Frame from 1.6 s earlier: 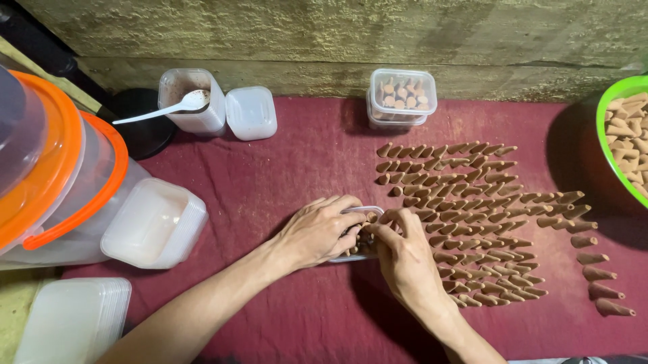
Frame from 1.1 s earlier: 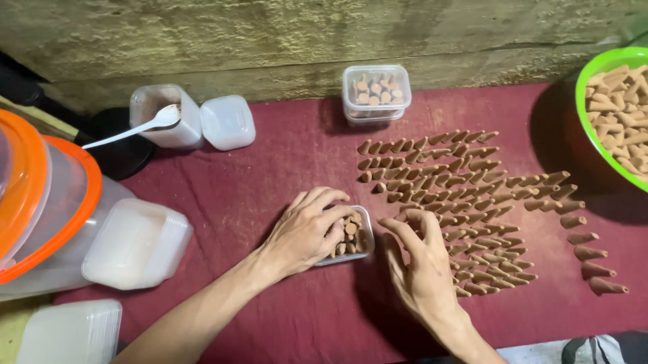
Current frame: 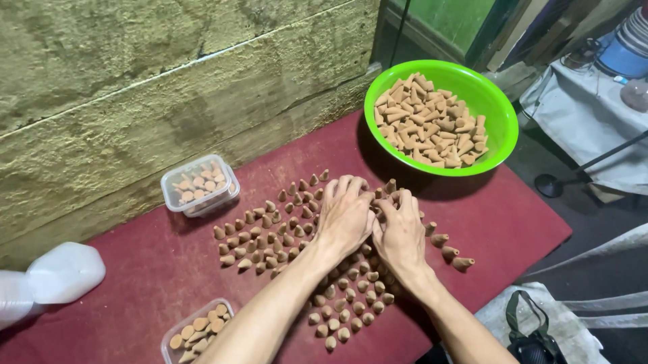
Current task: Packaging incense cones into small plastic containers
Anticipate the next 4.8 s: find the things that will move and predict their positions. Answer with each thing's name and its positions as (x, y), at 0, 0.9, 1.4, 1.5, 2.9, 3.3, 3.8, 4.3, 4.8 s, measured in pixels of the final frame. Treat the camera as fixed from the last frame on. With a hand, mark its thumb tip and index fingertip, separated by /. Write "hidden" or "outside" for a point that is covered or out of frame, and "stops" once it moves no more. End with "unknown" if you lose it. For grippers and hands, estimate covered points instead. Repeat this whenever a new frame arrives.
small clear plastic container of cones: (198, 335) (198, 335) (198, 335) (198, 335) (201, 334) (211, 327) (207, 331) (209, 330) (212, 329)
brown incense cone: (374, 205) (348, 238) (248, 308) (228, 321) (196, 347) (206, 340) (206, 343) (206, 342) (203, 347)
left hand: (366, 213)/(368, 203) (344, 251)/(355, 231) (240, 342)/(250, 299) (223, 353)/(231, 313) outside/(198, 342) (202, 358)/(210, 341) (196, 361)/(204, 343) stops
right hand: (376, 220)/(375, 209) (350, 239)/(349, 227) (257, 312)/(261, 302) (234, 326)/(239, 318) (203, 357)/(197, 344) (212, 352)/(210, 340) (212, 354)/(213, 341) (213, 351)/(211, 342) (206, 359)/(209, 340)

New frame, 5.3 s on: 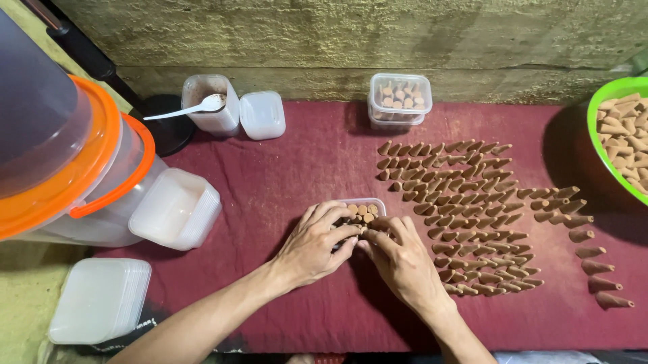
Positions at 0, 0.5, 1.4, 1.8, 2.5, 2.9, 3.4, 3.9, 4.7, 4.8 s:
brown incense cone: (525, 193) (525, 193) (525, 193) (525, 193) (525, 193) (533, 193) (498, 203) (373, 211) (357, 221) (355, 221)
left hand: (356, 240)/(361, 229) (356, 240)/(366, 228) (368, 233)/(376, 212) (456, 241)/(466, 221) (528, 201)/(528, 188) (524, 205)/(527, 194) (503, 208)/(507, 198) (355, 226)/(368, 210) (346, 229)/(354, 218) (344, 234)/(350, 218)
right hand: (361, 246)/(363, 227) (362, 251)/(364, 227) (379, 252)/(387, 223) (477, 242)/(489, 224) (525, 202)/(535, 195) (524, 201)/(534, 201) (500, 210)/(493, 195) (375, 220)/(376, 210) (359, 230)/(356, 216) (358, 228)/(354, 215)

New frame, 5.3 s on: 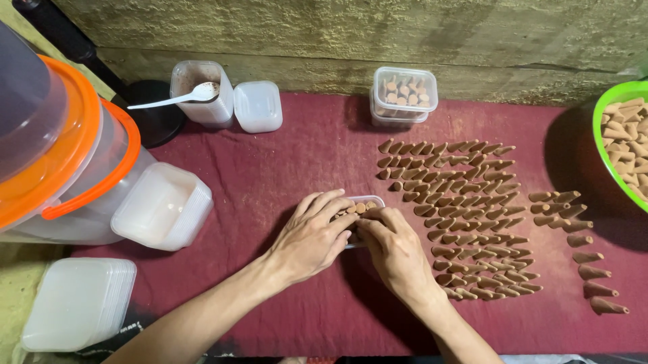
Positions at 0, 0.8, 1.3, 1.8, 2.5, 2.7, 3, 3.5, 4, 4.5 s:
brown incense cone: (544, 220) (544, 220) (544, 220) (544, 220) (546, 223) (561, 226) (549, 240) (427, 250) (357, 212) (352, 220)
left hand: (348, 233)/(356, 217) (352, 237)/(356, 217) (387, 230)/(387, 211) (530, 259)/(540, 241) (528, 238)/(541, 218) (535, 249)/(562, 224) (537, 257)/(556, 233) (437, 257)/(433, 237) (355, 215)/(358, 206) (348, 222)/(350, 215)
right hand: (359, 229)/(358, 224) (382, 229)/(368, 214) (414, 236)/(412, 220) (561, 243)/(568, 232) (542, 225)/(545, 220) (558, 230)/(558, 221) (546, 244)/(548, 241) (437, 261)/(438, 255) (353, 225)/(359, 208) (348, 227)/(353, 211)

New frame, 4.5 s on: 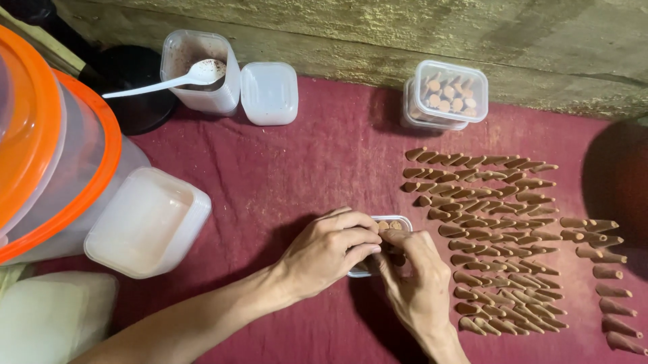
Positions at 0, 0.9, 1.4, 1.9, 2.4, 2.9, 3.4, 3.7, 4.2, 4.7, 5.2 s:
brown incense cone: (588, 253) (588, 253) (588, 253) (588, 253) (588, 253) (588, 253) (579, 251) (614, 280) (571, 331) (442, 311) (377, 262)
left hand: (378, 250)/(381, 240) (372, 251)/(378, 239) (386, 254)/(392, 245) (493, 299)/(499, 298) outside/(628, 360) (572, 274)/(587, 254) (568, 268)/(580, 251) (593, 288)/(626, 272) (580, 349)/(582, 331) (445, 321)/(454, 319) (358, 275)/(378, 262)
right hand: (377, 252)/(385, 236) (374, 256)/(382, 239) (384, 262)/(389, 245) (485, 310)/(488, 303) outside (609, 307)/(627, 295) (579, 258)/(582, 251) (613, 282)/(618, 276) (568, 336)/(568, 328) (427, 320)/(431, 293) (372, 274)/(381, 259)

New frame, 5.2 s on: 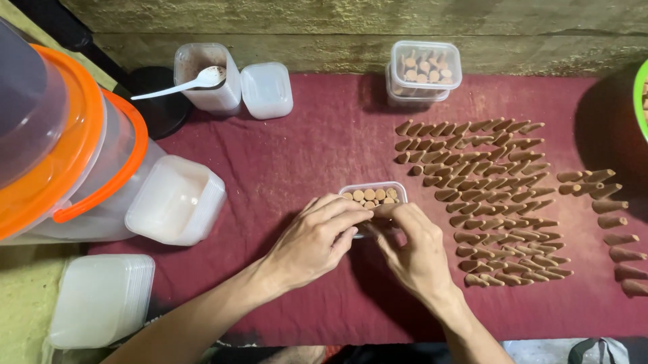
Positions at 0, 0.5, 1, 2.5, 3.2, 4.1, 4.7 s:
small clear plastic container of cones: (373, 209) (371, 211) (373, 211) (378, 208) (380, 206) (387, 210) (387, 210)
left hand: (355, 228)/(371, 214) (354, 232)/(368, 220) (368, 242)/(367, 226) (364, 234)/(372, 231) (369, 234)/(374, 223) (556, 247)/(558, 231) (550, 212)/(565, 184)
right hand: (370, 229)/(376, 215) (369, 230)/(373, 217) (367, 237)/(369, 218) (388, 235)/(377, 219) (388, 233)/(378, 219) (556, 237)/(569, 219) (567, 201)/(574, 185)

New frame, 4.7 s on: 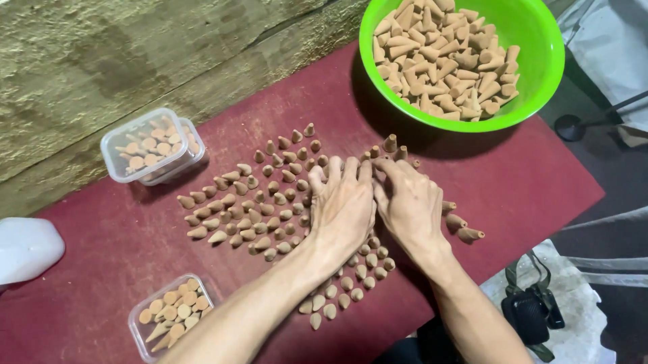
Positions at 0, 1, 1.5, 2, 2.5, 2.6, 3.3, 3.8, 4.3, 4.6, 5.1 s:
small clear plastic container of cones: (172, 317) (172, 317) (172, 317) (172, 317) (172, 317) (172, 317) (156, 327) (178, 313) (181, 312) (179, 312) (172, 317)
brown incense cone: hidden (369, 170) (376, 172) (333, 243) (163, 328) (137, 338) (126, 339) (134, 336) (128, 343) (136, 339) hidden
left hand: (366, 202)/(365, 168) (357, 203)/(357, 183) (362, 205)/(366, 181) (331, 259)/(333, 234) (153, 351)/(158, 318) (125, 356)/(129, 331) (120, 351)/(122, 337) (167, 362)/(151, 334) (173, 360)/(148, 338) (164, 361)/(149, 341) (149, 363)/(145, 349)
right hand: (375, 184)/(372, 167) (370, 177)/(377, 177) (373, 180)/(374, 171) (346, 243)/(348, 231) (181, 339)/(174, 307) (157, 348)/(147, 310) (130, 344)/(112, 326) (142, 335)/(127, 323) (132, 347)/(125, 332) (139, 347)/(133, 327) (147, 344)/(136, 338)

